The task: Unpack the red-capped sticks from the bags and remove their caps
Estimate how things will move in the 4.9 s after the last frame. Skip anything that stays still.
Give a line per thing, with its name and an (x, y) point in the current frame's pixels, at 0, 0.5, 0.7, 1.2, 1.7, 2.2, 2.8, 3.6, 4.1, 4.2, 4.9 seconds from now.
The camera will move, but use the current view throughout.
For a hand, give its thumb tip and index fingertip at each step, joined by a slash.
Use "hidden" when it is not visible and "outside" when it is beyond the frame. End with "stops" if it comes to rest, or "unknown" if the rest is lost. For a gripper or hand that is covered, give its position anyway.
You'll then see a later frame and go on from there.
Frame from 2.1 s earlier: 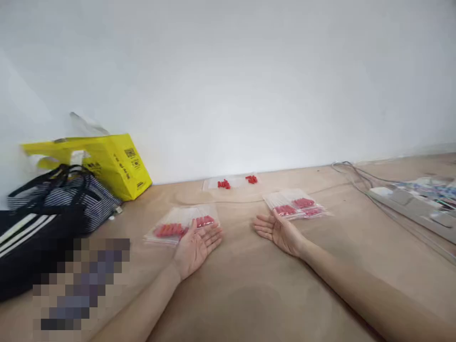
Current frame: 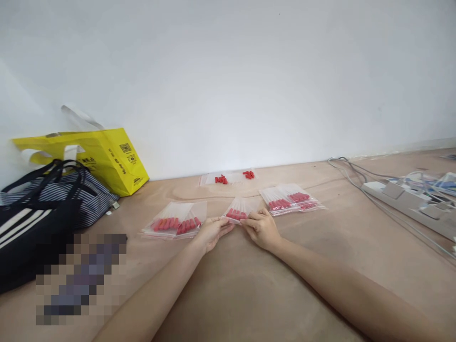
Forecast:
clear zip bag: (240, 211) (240, 210) (240, 210) (236, 212) (238, 217) (229, 225) stops
bunch of red-capped sticks: hidden hidden hidden hidden hidden hidden (234, 224) (251, 225) (278, 193) (271, 196) (254, 209)
left hand: (232, 218)/(232, 221) (236, 216)/(234, 224) (238, 219)/(233, 226) (233, 229)/(229, 235) (232, 229)/(234, 212) (221, 236)/(221, 224) (222, 236)/(221, 227) stops
right hand: (244, 223)/(240, 226) (239, 222)/(237, 225) (242, 217)/(243, 222) (244, 214)/(240, 216) (257, 213)/(254, 215) (240, 232)/(238, 224) (238, 235)/(238, 226) (252, 232)/(249, 230) (277, 198)/(276, 196) (272, 198)/(271, 196) (251, 213)/(255, 213)

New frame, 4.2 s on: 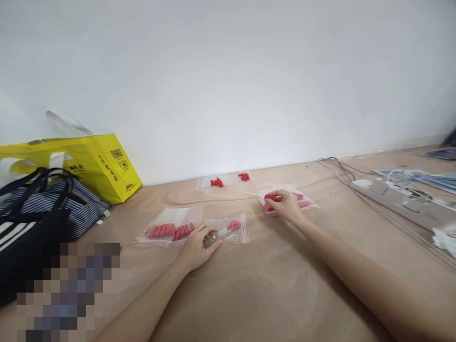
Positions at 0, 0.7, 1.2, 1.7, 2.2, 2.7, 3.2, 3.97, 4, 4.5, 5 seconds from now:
clear zip bag: (227, 230) (227, 230) (228, 230) (223, 228) (226, 230) (227, 231) (227, 230) (226, 230) (225, 230) (217, 225) (173, 214)
bunch of red-capped sticks: (267, 198) (251, 211) stops
bunch of red-capped sticks: (230, 227) (230, 227) (230, 227) (229, 228) (237, 231) (273, 195) (256, 205) hidden hidden hidden hidden
left hand: (220, 241)/(219, 233) (220, 240)/(219, 233) (220, 240)/(219, 233) (219, 237)/(222, 236) (220, 238)/(223, 234) (220, 239)/(223, 235) (216, 232)/(215, 225) (215, 234)/(207, 222) (215, 234)/(207, 222) (206, 225)/(204, 223) (158, 217)/(151, 209)
right hand: (268, 200)/(267, 198) (248, 216)/(252, 216) (251, 221)/(252, 223) (238, 230)/(234, 225) (239, 238)/(237, 234) (278, 202)/(274, 198) (255, 209)/(250, 208) (246, 218)/(244, 216) stops

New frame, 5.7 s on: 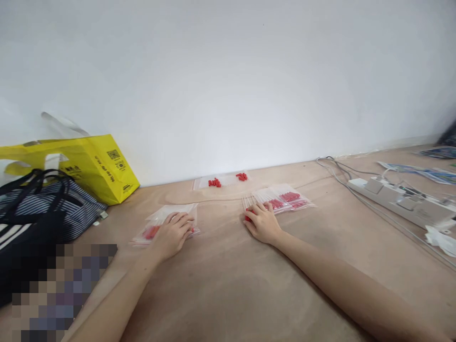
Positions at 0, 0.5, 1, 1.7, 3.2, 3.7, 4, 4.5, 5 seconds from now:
clear zip bag: (185, 226) (219, 226) (217, 224) (216, 226) (218, 224) (218, 225) (217, 225) (218, 225) (221, 230)
left hand: (191, 231)/(193, 233) (230, 223)/(229, 228) (226, 244)/(224, 239) (226, 241)/(223, 238) (227, 237)/(228, 242) (225, 234)/(226, 240) (225, 234)/(226, 239) (222, 233)/(225, 227) (218, 237)/(222, 228)
right hand: (246, 221)/(245, 219) (242, 230)/(245, 232) (239, 239)/(235, 232) (237, 226)/(241, 225) (235, 228)/(237, 240) (234, 230)/(240, 230) (233, 237)/(230, 239) (231, 237)/(232, 243) (235, 243)/(237, 242)

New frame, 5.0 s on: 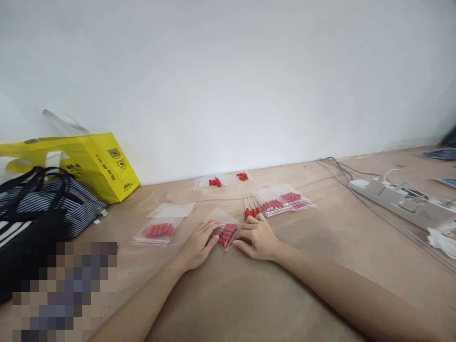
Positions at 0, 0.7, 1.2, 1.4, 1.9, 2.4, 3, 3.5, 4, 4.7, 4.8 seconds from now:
bunch of red-capped sticks: hidden (228, 233) (231, 233) (244, 225) (262, 202) (254, 209) stops
bunch of red-capped sticks: hidden (223, 237) (223, 237) (223, 237) (223, 237) (223, 237) (223, 237) (225, 238) (230, 236) (250, 228) (259, 221)
left hand: (218, 237)/(223, 228) (218, 243)/(222, 232) stops
right hand: (235, 243)/(237, 241) (233, 250)/(233, 232) (234, 239)/(232, 235) (247, 227)/(244, 226) (261, 201)/(260, 202) (251, 214)/(252, 213) (236, 236)/(232, 235) (229, 248)/(232, 234) (237, 241)/(235, 238) (255, 233)/(248, 227) (263, 225)/(258, 218)

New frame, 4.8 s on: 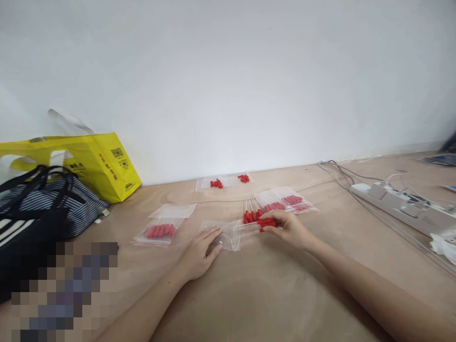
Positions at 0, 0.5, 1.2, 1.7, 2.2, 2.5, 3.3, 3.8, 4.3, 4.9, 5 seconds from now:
clear zip bag: (222, 236) (220, 230) hidden hidden (220, 230) (220, 231) (204, 221) (199, 204) stops
clear zip bag: (160, 230) (160, 230) (160, 230) (160, 230) (160, 230) (160, 230) (160, 230) (163, 230) (160, 243) (233, 260) (231, 253)
bunch of red-capped sticks: (262, 223) (261, 201) (252, 210) (253, 212) (257, 210) stops
right hand: (265, 228)/(260, 221) (263, 205)/(258, 200) (254, 212)/(249, 210) (249, 217)/(247, 212) (255, 210)/(257, 212) (259, 206)/(259, 212) (237, 249)/(237, 242) (236, 247)/(237, 246) (236, 246)/(236, 245) (247, 237)/(244, 239) (247, 234)/(245, 236)

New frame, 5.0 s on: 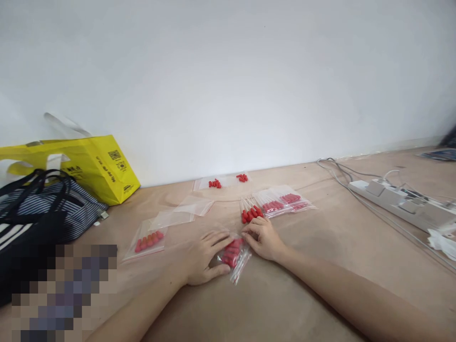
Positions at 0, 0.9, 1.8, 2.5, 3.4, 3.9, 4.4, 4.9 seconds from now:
clear zip bag: (227, 254) (220, 244) stops
left hand: (228, 269)/(235, 241) (233, 249)/(234, 225) (231, 240)/(238, 231) (231, 237)/(238, 234) (229, 235)/(233, 241) (221, 261)/(222, 232) (221, 255)/(224, 230) (221, 256)/(224, 232)
right hand: (245, 234)/(244, 236) (239, 241)/(237, 240) (242, 239)/(238, 243) (241, 237)/(239, 242) (243, 236)/(246, 242) (241, 240)/(234, 243) (235, 260)/(235, 243) (232, 260)/(234, 245)

